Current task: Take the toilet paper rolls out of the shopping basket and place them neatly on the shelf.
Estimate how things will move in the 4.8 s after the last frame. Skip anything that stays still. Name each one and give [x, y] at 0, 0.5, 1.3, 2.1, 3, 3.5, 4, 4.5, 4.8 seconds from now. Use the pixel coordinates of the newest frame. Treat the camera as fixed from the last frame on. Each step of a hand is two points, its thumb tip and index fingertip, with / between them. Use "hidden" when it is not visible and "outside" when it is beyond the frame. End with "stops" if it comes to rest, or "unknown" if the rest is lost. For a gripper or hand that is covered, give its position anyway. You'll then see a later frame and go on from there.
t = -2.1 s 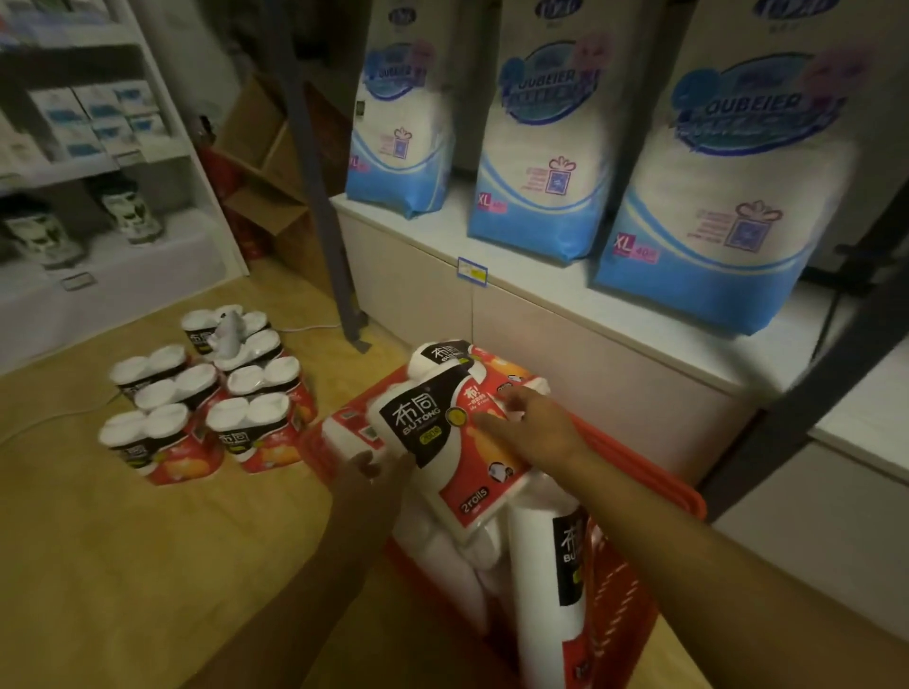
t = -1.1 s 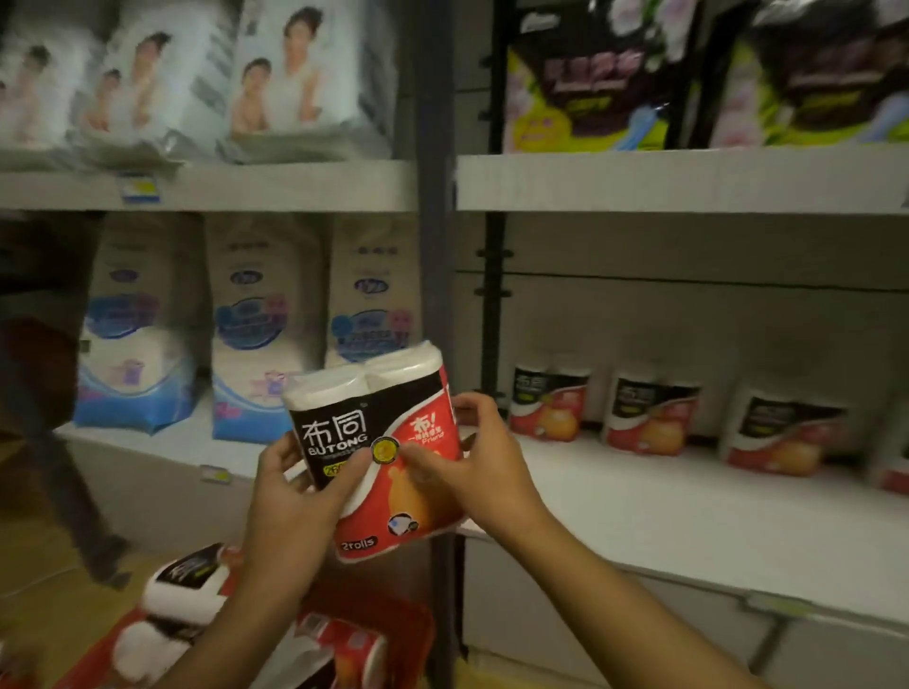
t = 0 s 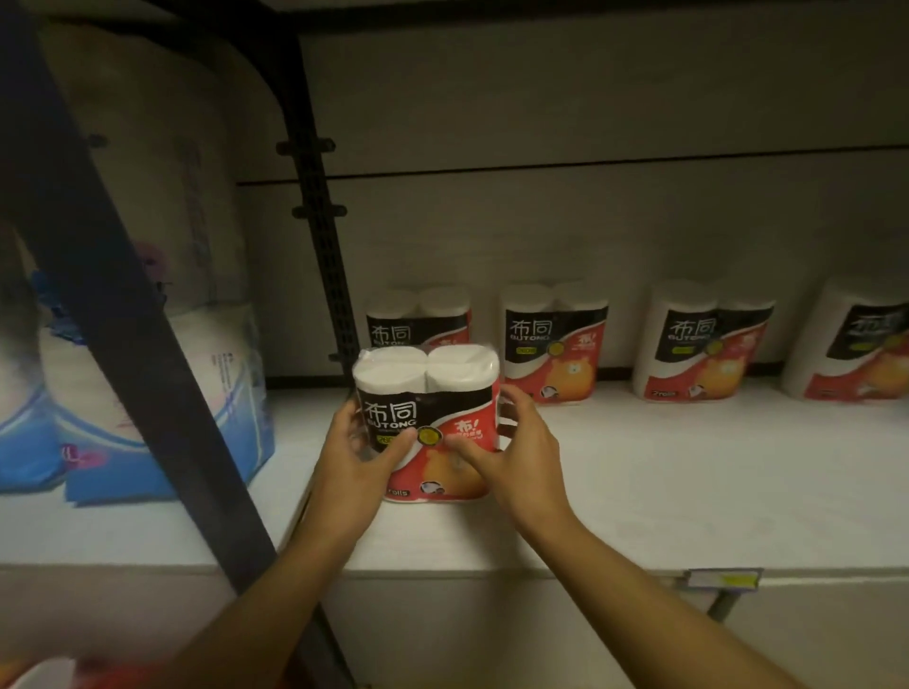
red and black toilet paper two-pack: [429, 423] [411, 396] stops
left hand: [412, 429]/[373, 389] [395, 402]/[361, 368] [398, 407]/[370, 371] [385, 414]/[332, 376] outside outside outside unknown
right hand: [441, 435]/[490, 384] [423, 409]/[471, 362] [428, 412]/[474, 359] [443, 404]/[495, 354] outside outside outside outside outside/[55, 321]

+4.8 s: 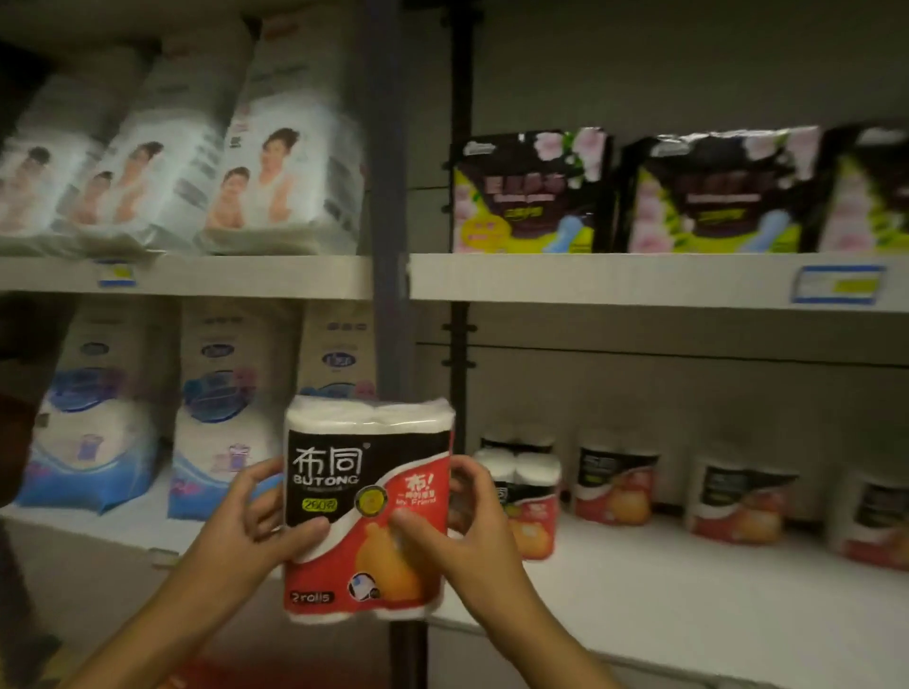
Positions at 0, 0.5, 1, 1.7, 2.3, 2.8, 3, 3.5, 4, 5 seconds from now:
red and black toilet paper two-pack: [366, 509] [652, 520] [658, 529] [630, 512] stops
red and black toilet paper two-pack: outside outside outside outside outside outside outside outside outside [558, 608]
left hand: [310, 557]/[305, 456] [652, 547]/[601, 484] [638, 537]/[615, 497] [609, 526]/[590, 495] [616, 532]/[585, 495] [599, 524]/[600, 509] [520, 580]/[527, 569] outside outside [547, 600]/[508, 533]
right hand: [391, 517]/[441, 453] [674, 525]/[704, 475] [678, 532]/[693, 496] [647, 517]/[676, 488] [647, 527]/[671, 498] [647, 529]/[638, 521] [541, 584]/[531, 579] outside outside [582, 593]/[597, 541]

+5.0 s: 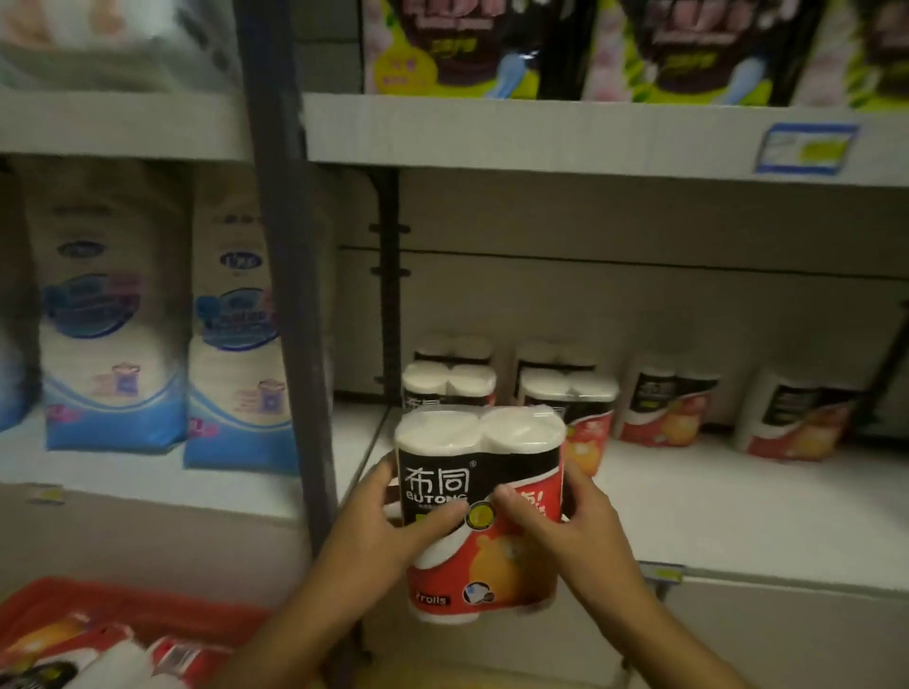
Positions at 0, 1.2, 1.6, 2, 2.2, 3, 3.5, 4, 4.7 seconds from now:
red and black toilet paper two-pack: [480, 511] [722, 450] [709, 442] [698, 436] [696, 437] [701, 430] stops
left hand: [464, 504]/[429, 439] [706, 458]/[667, 404] [695, 456]/[676, 410] [675, 447]/[655, 405] [675, 447]/[643, 401] [683, 439]/[650, 395] [501, 463]/[501, 437] [71, 611]/[85, 590] outside/[40, 672]
right hand: [502, 493]/[524, 442] [753, 445]/[776, 416] [735, 438]/[752, 409] [733, 433]/[749, 413] [732, 436]/[748, 414] [743, 437]/[782, 410] [502, 474]/[496, 459] [123, 606]/[110, 597] outside

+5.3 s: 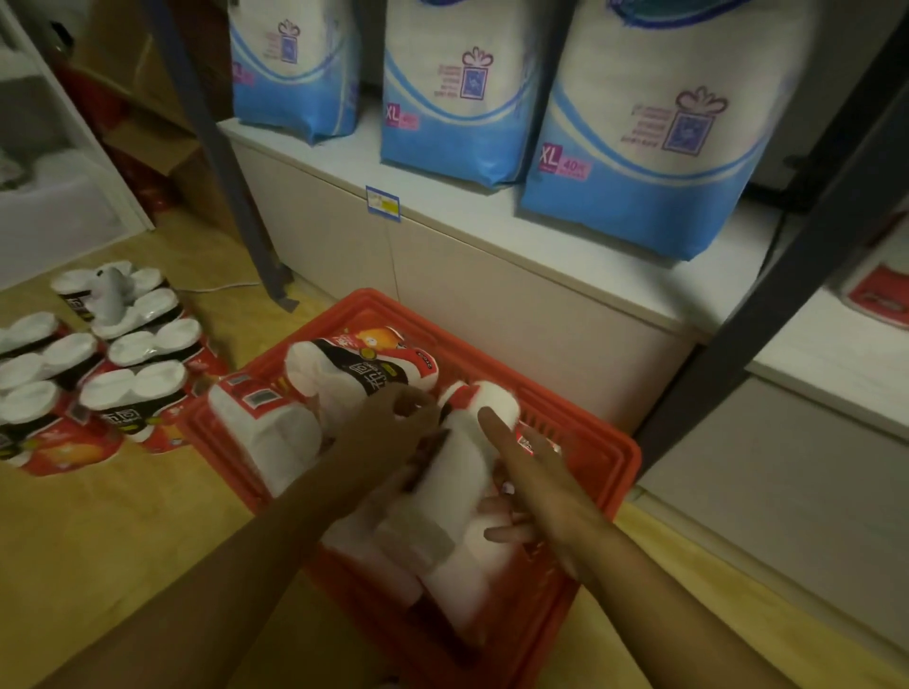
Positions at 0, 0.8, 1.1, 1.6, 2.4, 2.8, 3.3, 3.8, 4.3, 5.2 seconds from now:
red and black toilet paper two-pack: [447, 476] [517, 388] [741, 385] hidden hidden hidden hidden outside hidden hidden
left hand: [435, 403]/[436, 397] [506, 387]/[492, 373] [725, 413]/[664, 269] unknown
right hand: [487, 416]/[495, 418] [541, 426]/[582, 329] outside unknown

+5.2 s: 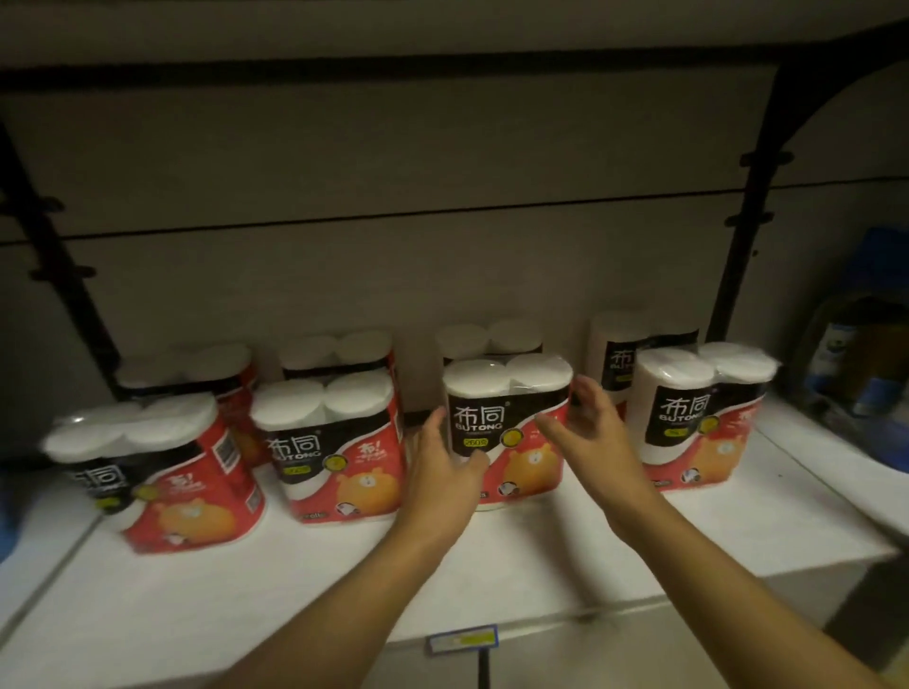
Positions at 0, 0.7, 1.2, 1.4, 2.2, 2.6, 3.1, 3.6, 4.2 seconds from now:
left hand: [495, 446]/[447, 395] [509, 470]/[466, 416] [432, 392]/[453, 405] [431, 394]/[452, 409] [430, 389]/[451, 404] [451, 440]/[465, 431] [456, 441]/[456, 424] [439, 447]/[431, 424] [134, 579]/[178, 549]
right hand: [536, 416]/[566, 371] [530, 445]/[551, 394] [591, 371]/[563, 378] [563, 361]/[534, 374] [560, 367]/[530, 382] [572, 405]/[545, 414] [574, 406]/[548, 415] [603, 408]/[591, 405] [261, 516]/[236, 524]

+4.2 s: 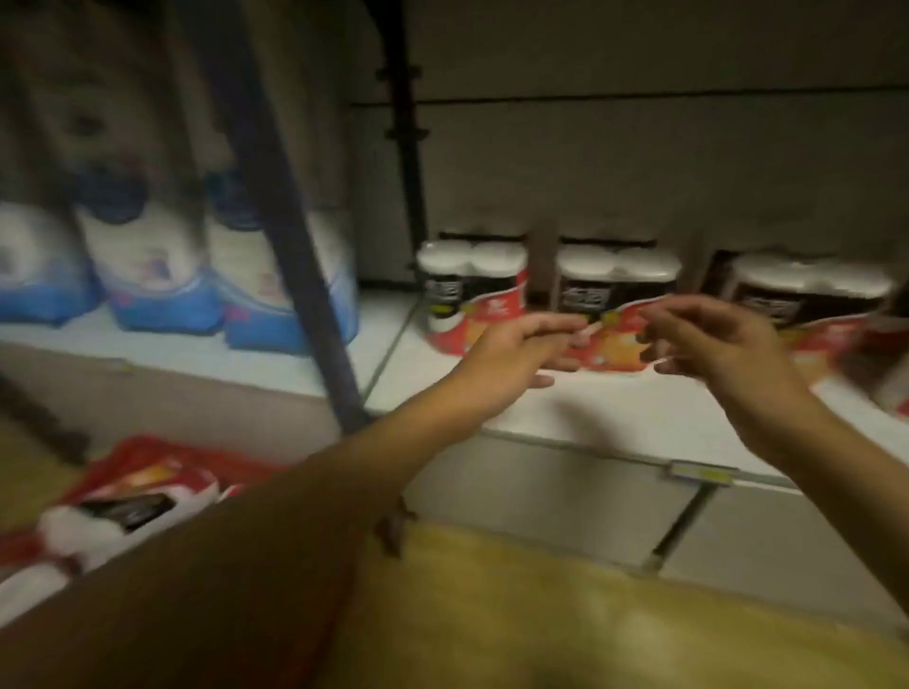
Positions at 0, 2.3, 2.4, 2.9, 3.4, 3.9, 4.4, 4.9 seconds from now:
red and black toilet paper two-pack: [128, 509] [220, 396] [282, 357] [466, 315] [456, 346] stops
left hand: [564, 336]/[590, 326] [153, 412]/[152, 258] [213, 345]/[118, 192] [454, 331]/[411, 266] [447, 358]/[417, 315] [445, 364]/[412, 318] [445, 371]/[415, 323] [452, 374]/[416, 320]
right hand: [652, 318]/[640, 317] [279, 349]/[309, 355] [328, 315]/[362, 303] [469, 329]/[536, 273] [462, 358]/[508, 317] [459, 367]/[506, 323] [469, 375]/[510, 333] [470, 380]/[509, 331]

